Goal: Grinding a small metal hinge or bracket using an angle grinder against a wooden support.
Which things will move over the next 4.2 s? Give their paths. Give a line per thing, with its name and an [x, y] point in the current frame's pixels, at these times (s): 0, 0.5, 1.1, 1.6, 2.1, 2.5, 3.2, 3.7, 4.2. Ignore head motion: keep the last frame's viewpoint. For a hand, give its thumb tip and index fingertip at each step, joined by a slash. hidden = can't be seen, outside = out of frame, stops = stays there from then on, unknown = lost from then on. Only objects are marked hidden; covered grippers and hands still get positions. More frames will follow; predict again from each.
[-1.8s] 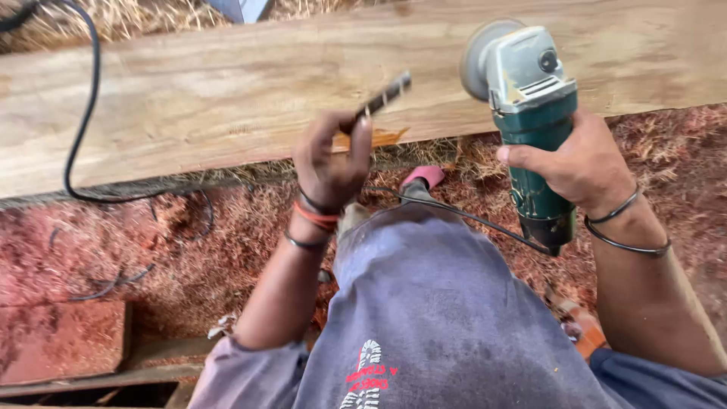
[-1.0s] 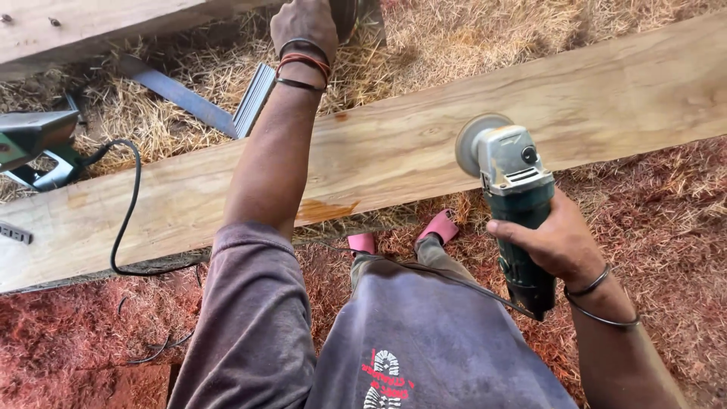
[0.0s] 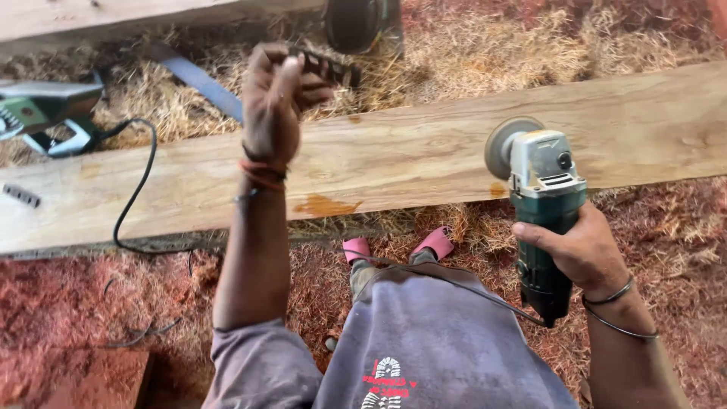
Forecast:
green and silver angle grinder: [544, 211] [538, 220] [536, 217] [539, 217] [539, 219] [526, 224] [498, 232] [475, 235] [470, 242]
small slotted metal plate: [324, 68] [397, 236] [406, 295] [410, 305] [407, 246] [411, 228] [414, 219] stops
left hand: [296, 64]/[297, 61] [383, 222]/[393, 208] [396, 267]/[414, 249] [405, 276]/[419, 263] [405, 254]/[397, 218] [404, 231]/[409, 237] [402, 233]/[406, 232] [404, 223]/[407, 226] [403, 221]/[406, 225]
right hand: [521, 234]/[530, 207] [519, 247]/[525, 218] [520, 250]/[526, 216] [519, 249]/[526, 216] [522, 252]/[526, 215] [511, 258]/[514, 222] [485, 266]/[492, 222] [466, 271]/[472, 226] [460, 277]/[473, 234]

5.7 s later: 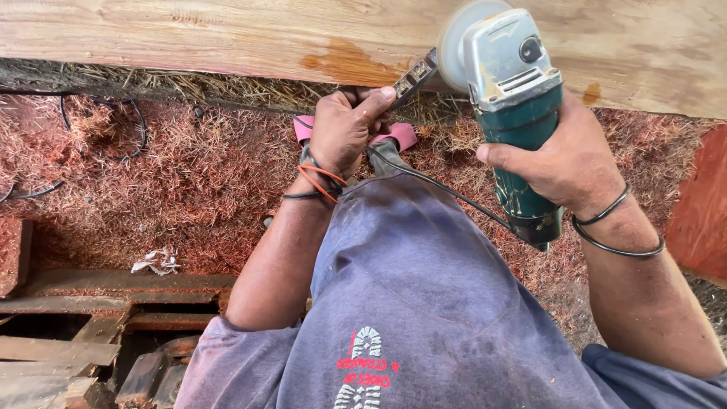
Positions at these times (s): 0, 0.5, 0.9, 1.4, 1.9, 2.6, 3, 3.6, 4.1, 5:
green and silver angle grinder: [516, 114] [536, 108] [517, 110] [488, 134] [499, 127] [513, 114] [521, 111] [509, 115] [490, 132] [515, 116]
right hand: [488, 155]/[507, 110] [505, 149]/[520, 110] [491, 152]/[505, 111] [466, 176]/[483, 124] [474, 168]/[494, 118] [489, 158]/[505, 113] [495, 152]/[507, 116] [487, 158]/[499, 115] [469, 174]/[487, 124] [490, 158]/[505, 114]

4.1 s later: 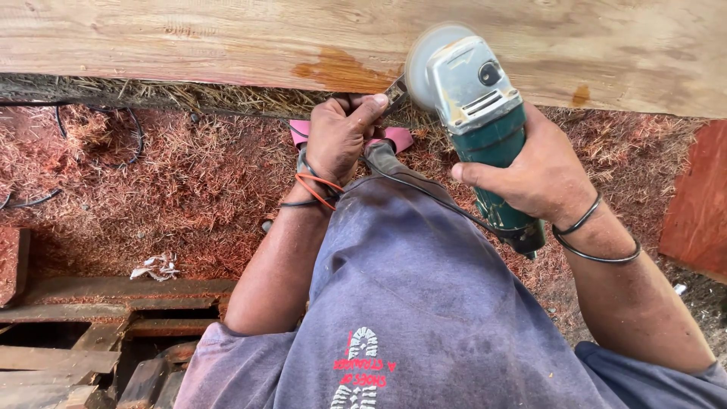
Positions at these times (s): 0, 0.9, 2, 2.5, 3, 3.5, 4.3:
green and silver angle grinder: [484, 133] [508, 116] [488, 132] [494, 125] [513, 112] [501, 120] [506, 114]
right hand: [463, 175]/[481, 124] [484, 158]/[498, 114] [468, 174]/[484, 125] [473, 166]/[487, 119] [488, 154]/[498, 118] [478, 164]/[493, 118] [483, 155]/[494, 119]

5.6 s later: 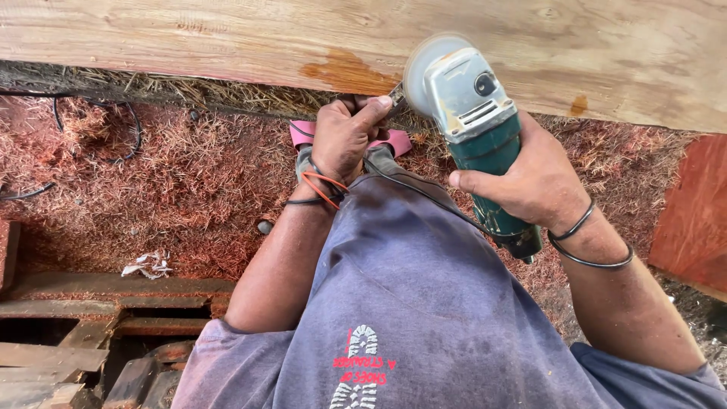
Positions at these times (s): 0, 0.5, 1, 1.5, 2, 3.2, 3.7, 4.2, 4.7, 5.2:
green and silver angle grinder: [480, 141] [476, 146] [491, 133] [504, 123] [511, 119] [482, 139] [488, 135] [506, 120] [521, 113] [487, 134]
right hand: [461, 183]/[479, 129] [457, 186]/[476, 133] [470, 173]/[486, 125] [481, 164]/[496, 120] [488, 158]/[498, 126] [463, 179]/[476, 131] [469, 173]/[483, 126] [483, 159]/[496, 119] [494, 154]/[504, 121] [466, 175]/[480, 125]

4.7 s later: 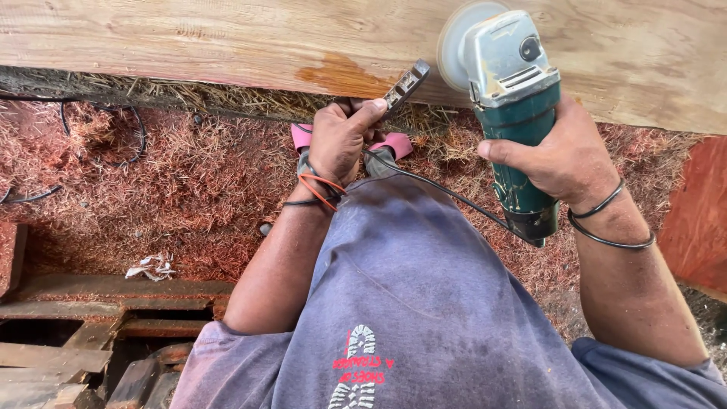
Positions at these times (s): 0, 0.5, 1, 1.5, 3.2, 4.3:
green and silver angle grinder: [516, 112] [482, 134] [484, 135] [516, 110] [627, 115] [653, 122]
small slotted metal plate: [403, 89] [395, 92] [397, 93] [401, 88] hidden outside
left hand: [378, 107]/[377, 111] [378, 104]/[376, 109] [378, 104]/[376, 110] [377, 105]/[377, 111] outside outside
right hand: [490, 153]/[499, 121] [462, 175]/[476, 125] [463, 172]/[478, 127] [492, 148]/[502, 114] [591, 144]/[604, 109] [618, 148]/[633, 112]

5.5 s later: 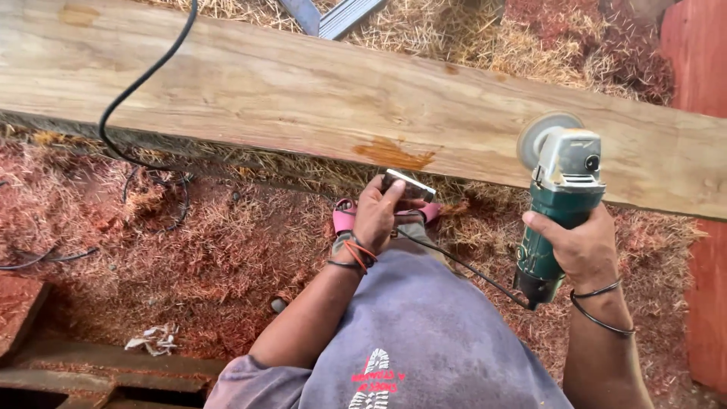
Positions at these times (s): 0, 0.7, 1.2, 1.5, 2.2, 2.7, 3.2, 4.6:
green and silver angle grinder: [560, 203] [519, 187] [498, 195] [494, 191] [481, 196] [468, 202] [482, 197] [471, 203]
small slotted metal plate: [409, 185] [397, 172] [412, 168] [411, 167] [406, 173] [401, 177] [405, 173] [399, 177]
left hand: [399, 184]/[403, 182] [386, 188]/[385, 184] [398, 185]/[396, 181] stops
right hand: [532, 220]/[551, 197] [497, 217]/[511, 186] [479, 224]/[489, 190] [477, 223]/[485, 186] [464, 227]/[474, 196] [452, 236]/[463, 199] [465, 231]/[474, 199] [456, 237]/[467, 202]

